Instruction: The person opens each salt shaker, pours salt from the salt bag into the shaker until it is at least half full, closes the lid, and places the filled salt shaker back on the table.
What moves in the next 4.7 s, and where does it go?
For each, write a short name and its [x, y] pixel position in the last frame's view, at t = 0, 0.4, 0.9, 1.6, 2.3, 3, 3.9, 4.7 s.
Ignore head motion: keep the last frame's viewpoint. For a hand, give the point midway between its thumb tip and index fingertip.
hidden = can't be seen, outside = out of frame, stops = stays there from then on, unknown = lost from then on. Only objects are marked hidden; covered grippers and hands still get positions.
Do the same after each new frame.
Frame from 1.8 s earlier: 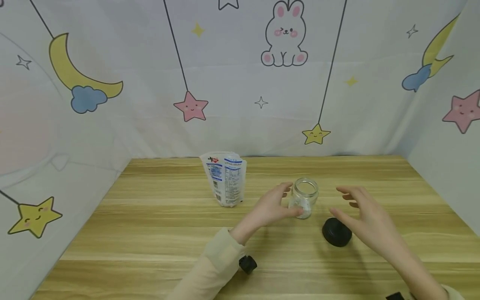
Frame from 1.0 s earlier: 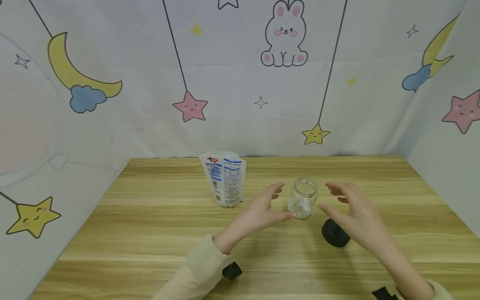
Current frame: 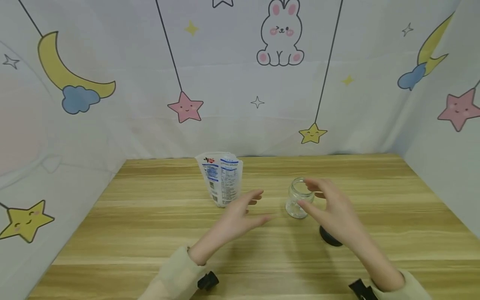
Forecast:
left hand: [263, 202] [253, 203] [241, 202] [230, 199] [222, 198] [211, 194] [205, 188] [210, 185]
right hand: [296, 190] [291, 188] [281, 189] [268, 191] [258, 190] [251, 190] [235, 182] [231, 174]

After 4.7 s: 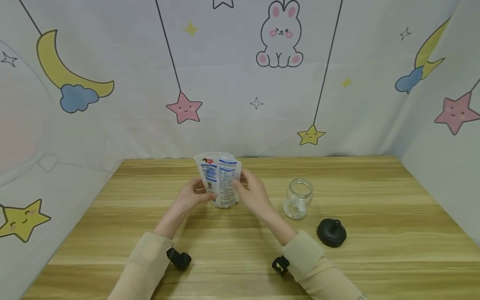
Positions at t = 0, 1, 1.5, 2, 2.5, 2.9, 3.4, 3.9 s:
white and blue salt bag: [220, 180] [220, 180] [219, 180] [220, 181] [221, 181] [223, 181] [227, 181] [233, 183]
left hand: [208, 185] [216, 191] [216, 191] [216, 192] [219, 192] [219, 193] [222, 192] [225, 194]
right hand: [229, 175] [227, 173] [226, 174] [226, 173] [229, 173] [231, 173] [236, 173] [241, 178]

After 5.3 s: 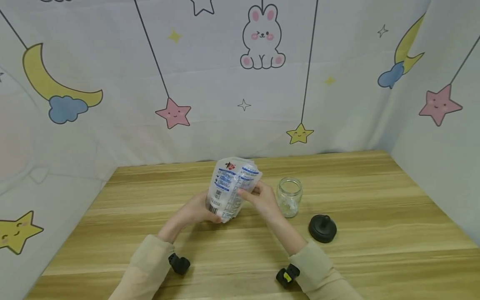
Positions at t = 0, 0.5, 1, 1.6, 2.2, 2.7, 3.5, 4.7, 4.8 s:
white and blue salt bag: [232, 188] [233, 189] [234, 189] [237, 186] [238, 184] [240, 182] [243, 178] [248, 173] [249, 173]
left hand: [219, 208] [218, 208] [219, 203] [220, 200] [218, 197] [219, 193] [220, 190] [219, 180] [220, 179]
right hand: [235, 185] [237, 185] [239, 185] [243, 183] [243, 185] [246, 183] [248, 181] [252, 179] [252, 179]

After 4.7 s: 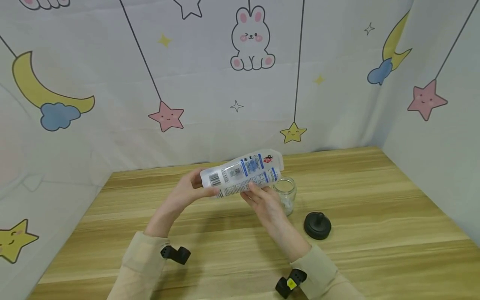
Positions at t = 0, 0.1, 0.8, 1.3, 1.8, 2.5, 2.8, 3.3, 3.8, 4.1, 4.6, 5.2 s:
white and blue salt bag: [242, 173] [242, 173] [245, 172] [246, 170] [247, 170] [249, 170] stops
left hand: [214, 181] [214, 181] [217, 178] [217, 174] [218, 173] [219, 173] [219, 172] [220, 170] stops

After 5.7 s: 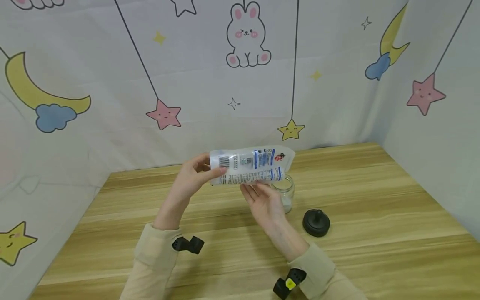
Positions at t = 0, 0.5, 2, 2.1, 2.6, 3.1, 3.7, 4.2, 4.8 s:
right hand: [251, 176] [251, 174] [254, 169] [253, 169] [252, 170] [254, 170] [254, 169] [257, 168] [251, 177]

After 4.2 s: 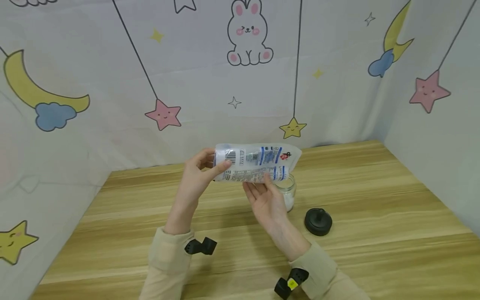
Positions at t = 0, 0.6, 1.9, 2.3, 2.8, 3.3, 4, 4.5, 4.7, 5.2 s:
right hand: [259, 168] [254, 177] [255, 172] [256, 171] [255, 170] [256, 170] [252, 176] [252, 174] [252, 174] [255, 170]

